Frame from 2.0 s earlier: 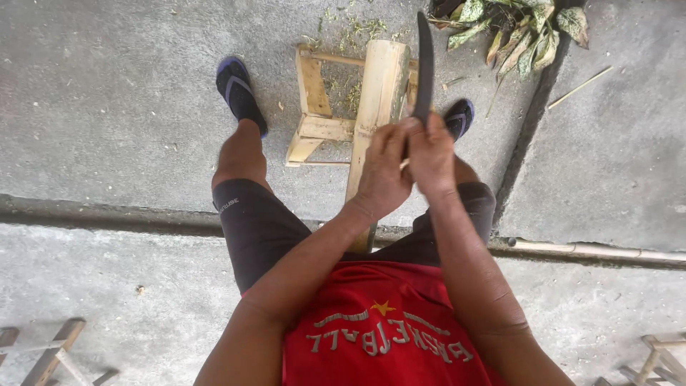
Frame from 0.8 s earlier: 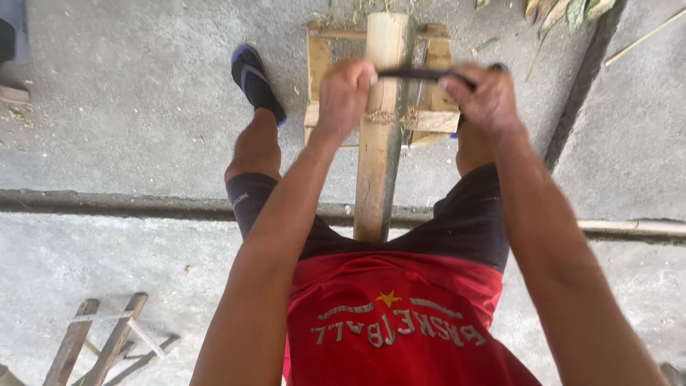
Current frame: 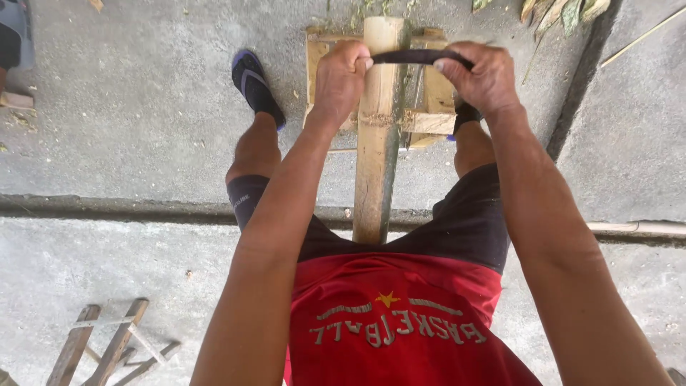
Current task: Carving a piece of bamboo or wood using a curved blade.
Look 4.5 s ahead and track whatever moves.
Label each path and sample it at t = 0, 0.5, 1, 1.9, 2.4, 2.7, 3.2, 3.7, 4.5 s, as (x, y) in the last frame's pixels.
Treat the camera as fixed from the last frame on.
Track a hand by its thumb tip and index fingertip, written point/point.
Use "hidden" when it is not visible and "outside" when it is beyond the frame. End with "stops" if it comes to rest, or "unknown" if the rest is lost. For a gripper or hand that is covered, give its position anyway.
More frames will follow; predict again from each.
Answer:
curved dark blade knife: (422, 56) (424, 74) (416, 88) (415, 65) (412, 85) (434, 63) (369, 97) (317, 131) (376, 36)
thick bamboo pole: (378, 131) (378, 131) (378, 131) (378, 131) (378, 131) (378, 131) (378, 131) (394, 130) (383, 107)
left hand: (363, 57)/(366, 72) (366, 77)/(368, 90) (365, 97)/(362, 96) (364, 74)/(361, 78) (353, 84)/(360, 97) (349, 100)/(340, 82) (349, 161)/(351, 136) (313, 172)/(316, 170) (346, 60)/(353, 48)
right hand: (436, 65)/(444, 58) (435, 75)/(445, 77) (427, 92)/(438, 96) (429, 65)/(442, 73) (425, 90)/(432, 92) (440, 88)/(437, 101) (365, 150)/(371, 127) (362, 176)/(418, 152) (439, 4)/(421, 21)

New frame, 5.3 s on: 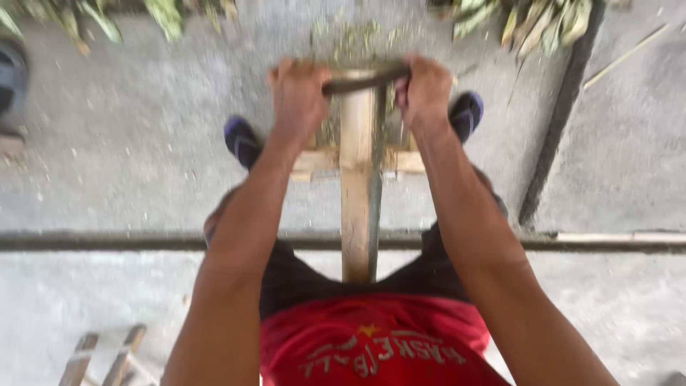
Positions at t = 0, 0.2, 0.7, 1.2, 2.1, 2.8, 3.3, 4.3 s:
curved dark blade knife: (354, 84) (354, 107) (356, 102) (352, 97) (356, 101) (351, 95) (352, 89) (354, 71)
left hand: (326, 99)/(336, 91) (325, 102)/(329, 102) (324, 92)/(330, 96) (323, 81)/(335, 80) (331, 84)/(329, 92) (331, 70)/(334, 78) (329, 71)/(333, 81) (326, 78)/(340, 78)
right hand: (414, 75)/(401, 77) (409, 72)/(398, 73) (417, 63)/(403, 65) (415, 60)/(400, 60) (420, 62)/(407, 65) (420, 63)/(406, 75) (418, 45)/(404, 59) (419, 50)/(405, 60)

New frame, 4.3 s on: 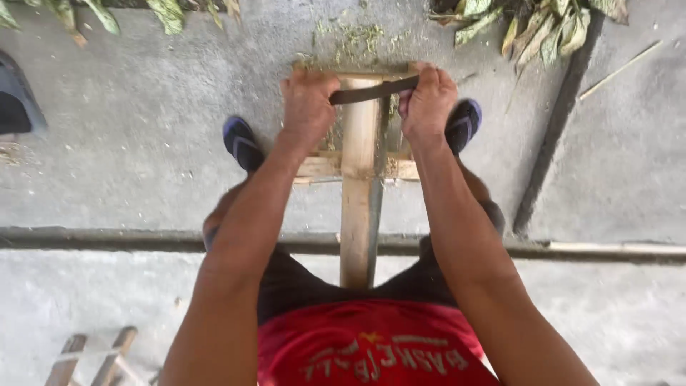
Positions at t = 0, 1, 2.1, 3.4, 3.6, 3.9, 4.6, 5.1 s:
curved dark blade knife: (361, 94) (359, 114) (304, 173) (334, 119) (334, 134) (337, 170) (335, 123) (331, 124)
left hand: (334, 100)/(348, 100) (330, 108)/(333, 108) (281, 199)/(297, 205) (321, 135)/(308, 141) (320, 151)/(308, 158) (323, 185)/(314, 187) (321, 137)/(308, 146) (318, 141)/(312, 149)
right hand: (424, 77)/(411, 86) (423, 71)/(411, 73) (344, 244)/(381, 212) (390, 107)/(391, 114) (387, 121)/(389, 123) (387, 153)/(391, 159) (388, 99)/(388, 103) (389, 104)/(386, 111)

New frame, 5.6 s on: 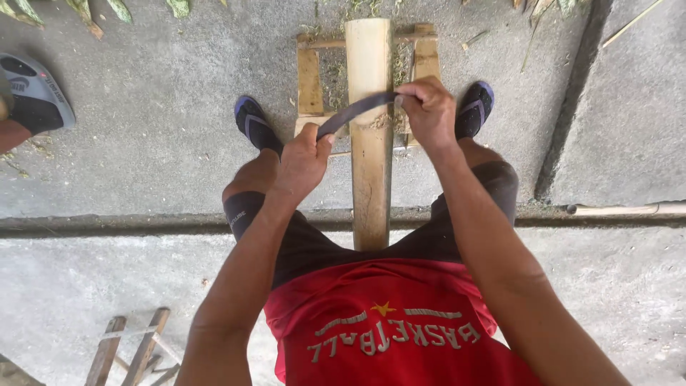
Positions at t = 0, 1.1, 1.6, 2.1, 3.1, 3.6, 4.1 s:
curved dark blade knife: (345, 115) (385, 113) (375, 92) (383, 112) (372, 90) (373, 105) (379, 117)
left hand: (330, 134)/(318, 138) (364, 132)/(360, 132) (364, 120)/(359, 124) (353, 114)/(350, 108) (360, 121)/(358, 120) (348, 110)/(345, 113) (355, 130)/(352, 125)
right hand: (402, 91)/(401, 94) (506, 155)/(527, 149) (509, 158)/(523, 153) (507, 157)/(522, 153) (507, 155)/(519, 151) (511, 155)/(521, 151) (379, 232)/(405, 211)

